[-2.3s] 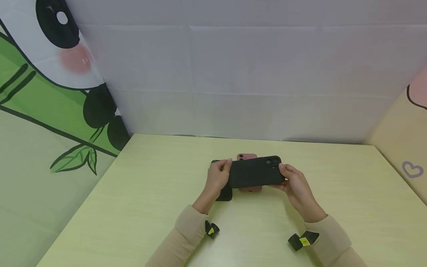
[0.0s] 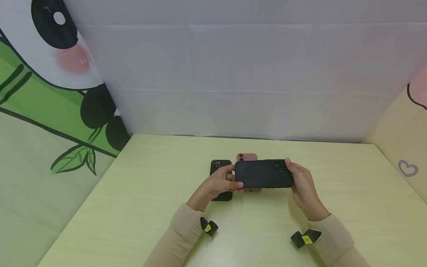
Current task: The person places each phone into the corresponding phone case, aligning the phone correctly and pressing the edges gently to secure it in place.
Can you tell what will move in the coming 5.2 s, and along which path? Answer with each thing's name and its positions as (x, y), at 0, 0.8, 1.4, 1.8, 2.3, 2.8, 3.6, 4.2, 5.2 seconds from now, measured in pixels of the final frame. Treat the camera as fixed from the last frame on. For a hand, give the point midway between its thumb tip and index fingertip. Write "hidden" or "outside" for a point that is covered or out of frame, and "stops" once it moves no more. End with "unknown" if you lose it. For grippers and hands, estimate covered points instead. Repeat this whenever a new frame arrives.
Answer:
large phone in black case: (264, 174) (271, 164) (269, 164) (269, 163) (267, 171) (267, 166) (273, 176) (280, 179) (281, 169)
left hand: (237, 179) (245, 168) (243, 168) (242, 169) (240, 165) (240, 167) (250, 181) (263, 190) (268, 183)
right hand: (276, 160) (282, 149) (281, 148) (280, 147) (276, 149) (279, 148) (283, 156) (279, 154) (279, 149)

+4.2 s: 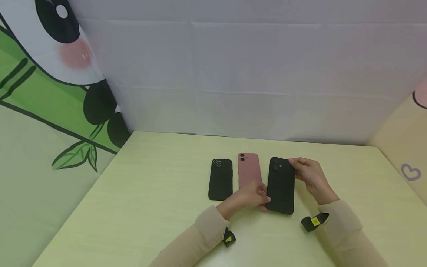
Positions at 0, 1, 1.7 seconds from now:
large phone in black case: (281, 185) (282, 175) (283, 171)
left hand: (263, 196) (269, 189) (271, 186)

